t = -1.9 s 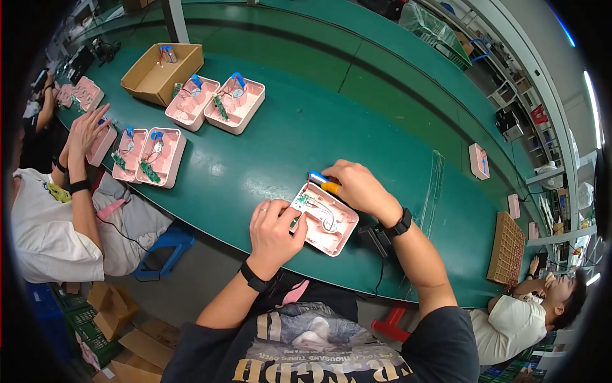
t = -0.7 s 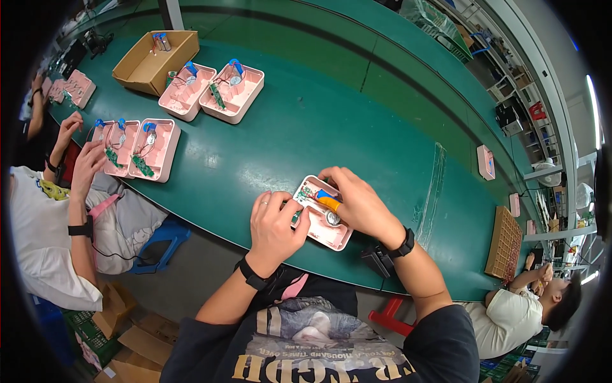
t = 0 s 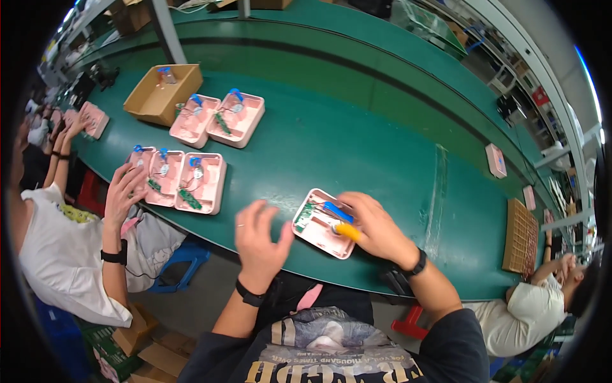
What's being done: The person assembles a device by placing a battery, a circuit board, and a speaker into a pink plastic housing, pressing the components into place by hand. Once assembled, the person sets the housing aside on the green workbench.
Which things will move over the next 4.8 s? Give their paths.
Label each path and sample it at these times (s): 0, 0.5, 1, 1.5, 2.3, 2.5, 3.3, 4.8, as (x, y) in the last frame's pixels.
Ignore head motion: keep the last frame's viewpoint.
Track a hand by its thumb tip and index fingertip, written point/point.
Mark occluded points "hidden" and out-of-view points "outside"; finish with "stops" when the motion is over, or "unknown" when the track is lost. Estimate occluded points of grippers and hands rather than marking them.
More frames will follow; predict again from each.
pink plastic housing: (327, 224) (389, 148) (439, 119) (455, 129) stops
pink plastic housing: (201, 182) (235, 185) (307, 220) (309, 206) (319, 206) (318, 209) (318, 221) (337, 231)
blue battery: (338, 212) (395, 145) (430, 138) (462, 132) stops
blue battery: (195, 162) (233, 160) (325, 211) (331, 203) (358, 178) stops
green circuit board: (189, 199) (223, 198) (259, 196) (295, 195) (322, 195) (320, 195) (312, 187) (325, 202)
left hand: (284, 220)/(275, 209) (235, 214)/(232, 200) (293, 253)/(300, 245) (281, 213)/(277, 201) (296, 193)/(298, 196) (298, 196)/(300, 197) (308, 221)/(306, 197) (310, 228)/(313, 220)
right hand: (342, 229)/(341, 195) (363, 176)/(386, 135) (423, 121)/(445, 111) (326, 215)/(317, 197) (331, 204)/(326, 189) (332, 207)/(328, 196) (346, 195)/(347, 185) (336, 220)/(333, 212)

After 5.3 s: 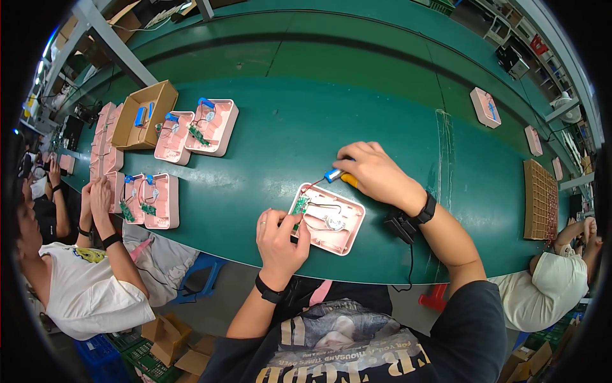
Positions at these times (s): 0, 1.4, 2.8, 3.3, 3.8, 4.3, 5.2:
pink plastic housing: (327, 219) (301, 212) (293, 227) (297, 227) (309, 225) (414, 66) (434, 94)
pink plastic housing: (161, 200) (161, 200) (161, 200) (161, 200) (161, 200) (167, 201) (306, 210)
blue battery: (336, 173) (303, 170) (322, 202) (320, 203) (328, 207) (426, 67) (444, 96)
blue battery: (149, 179) (149, 179) (149, 179) (149, 179) (149, 179) (155, 185) (333, 195)
green circuit board: (299, 208) (286, 194) (304, 207) (302, 208) (298, 206) hidden hidden
green circuit board: (148, 209) (148, 209) (148, 209) (148, 209) (148, 209) (156, 214) (293, 198)
left hand: (301, 223)/(298, 219) (284, 212)/(284, 209) (306, 221)/(301, 219) (305, 220)/(301, 219) (291, 218)/(283, 203) (190, 216)/(185, 206) (299, 219)/(298, 210)
right hand: (346, 176)/(334, 164) (351, 199)/(341, 200) (344, 204)/(334, 194) (339, 221)/(328, 201) (329, 243)/(329, 198) (402, 78)/(422, 68) (331, 203)/(325, 187)

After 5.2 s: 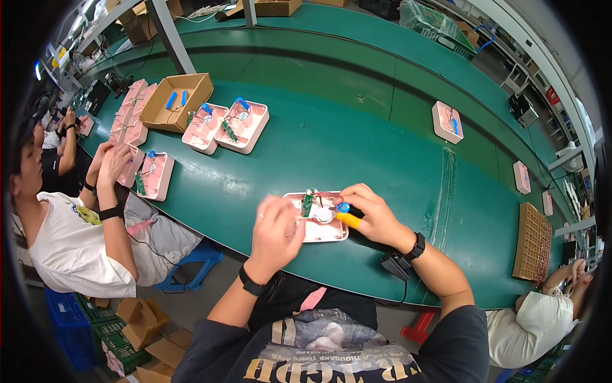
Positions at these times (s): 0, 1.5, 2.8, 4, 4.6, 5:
pink plastic housing: (317, 216) (325, 234) (315, 220) (302, 213) (299, 209) (310, 209)
blue battery: (343, 207) (362, 180) (344, 182) (322, 207) stops
green circuit board: (307, 203) (319, 217) (304, 206) (298, 216) hidden hidden
left hand: (305, 226)/(307, 217) (316, 231)/(316, 209) (305, 226)/(303, 223) (305, 231)/(302, 229) (320, 211)/(314, 204) (313, 205)/(309, 204)
right hand: (338, 216)/(336, 201) (343, 217)/(339, 209) (354, 196)/(345, 180) (343, 221)/(334, 209) (355, 224)/(351, 212) (351, 225)/(348, 213)

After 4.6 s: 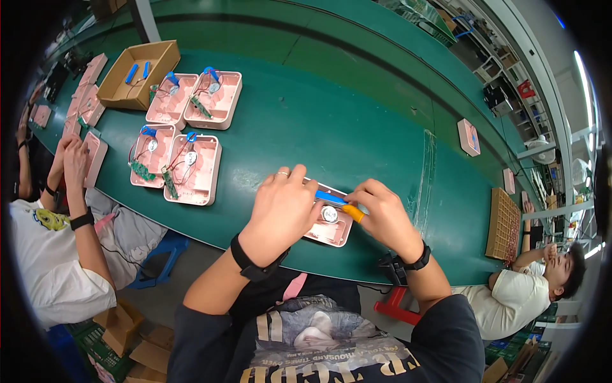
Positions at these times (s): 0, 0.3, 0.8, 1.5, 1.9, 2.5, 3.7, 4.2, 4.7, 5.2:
pink plastic housing: (325, 214) (346, 212) (350, 214) (403, 100) (425, 99) (436, 115) stops
pink plastic housing: (192, 169) (192, 169) (192, 169) (198, 165) (263, 177) (311, 185) (311, 197) (315, 193) (315, 207) (321, 228)
blue battery: (331, 198) (335, 196) (337, 195) (410, 99) (418, 103) (444, 118) stops
blue battery: (191, 137) (191, 137) (191, 137) (192, 141) (287, 164) (346, 176) hidden hidden hidden hidden
green circuit board: (169, 185) (169, 185) (169, 185) (213, 177) (237, 173) (293, 164) (325, 165) (326, 165) (334, 160) (313, 204)
left hand: (314, 198)/(307, 190) (305, 191)/(299, 189) (305, 190)/(299, 187) (213, 196)/(205, 183) (258, 215)/(264, 202) (290, 214)/(304, 207) (307, 163)/(311, 168) (301, 200)/(286, 172) (291, 211)/(290, 178) (306, 215)/(310, 191)
right hand: (350, 209)/(346, 197) (345, 210)/(342, 198) (337, 217)/(329, 203) (380, 119)/(401, 103) (409, 96)/(430, 95) (339, 185)/(335, 164) (342, 176)/(335, 166) (344, 180)/(343, 171) (350, 175)/(351, 168) (337, 212)/(336, 203)

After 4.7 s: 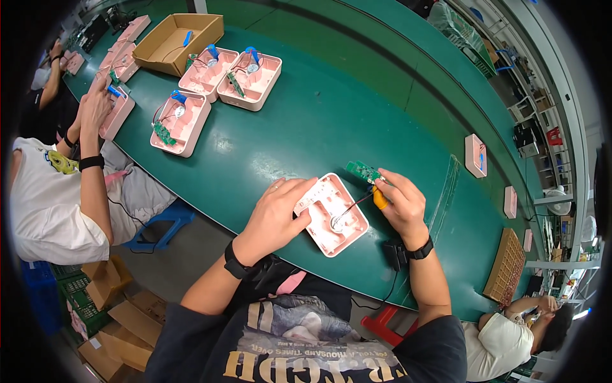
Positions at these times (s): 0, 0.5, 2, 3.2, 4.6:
pink plastic housing: (332, 214) (333, 237) (329, 239) (332, 238) (325, 238)
green circuit board: (364, 172) (333, 212) (332, 208) stops
left hand: (307, 213)/(313, 180) (321, 220)/(332, 197) (314, 219)/(320, 199) (329, 243)/(341, 233) (316, 217)/(321, 211)
right hand: (374, 190)/(377, 184) (353, 225)/(354, 216) (347, 227)/(347, 217) (348, 220)/(347, 212) (343, 220)/(341, 213)

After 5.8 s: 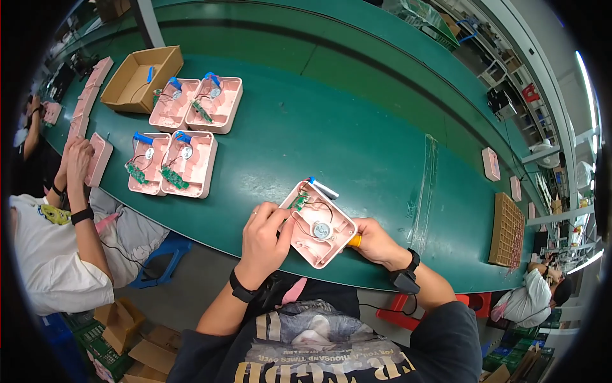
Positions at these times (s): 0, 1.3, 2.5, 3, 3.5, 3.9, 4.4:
pink plastic housing: (318, 224) (319, 229) (311, 239) (307, 236) (302, 237) (371, 112) (424, 103)
pink plastic housing: (188, 164) (188, 164) (188, 164) (188, 164) (188, 164) (187, 164) (285, 201)
blue battery: (323, 188) (321, 178) (319, 219) (300, 219) (310, 220) (381, 109) hidden
green circuit board: (297, 203) (291, 219) (285, 246) (280, 244) (281, 239) (360, 101) hidden
left hand: (289, 219)/(287, 216) (291, 231)/(288, 225) (295, 224)/(292, 220) (275, 223)/(272, 215) (283, 250)/(267, 217) (209, 190)/(198, 178) (272, 234)/(273, 222)
right hand: (335, 237)/(325, 232) (327, 192)/(321, 175) (318, 225)/(318, 214) (312, 226)/(309, 218) (315, 263)/(310, 215) (367, 133)/(384, 101) (386, 107)/(400, 87)

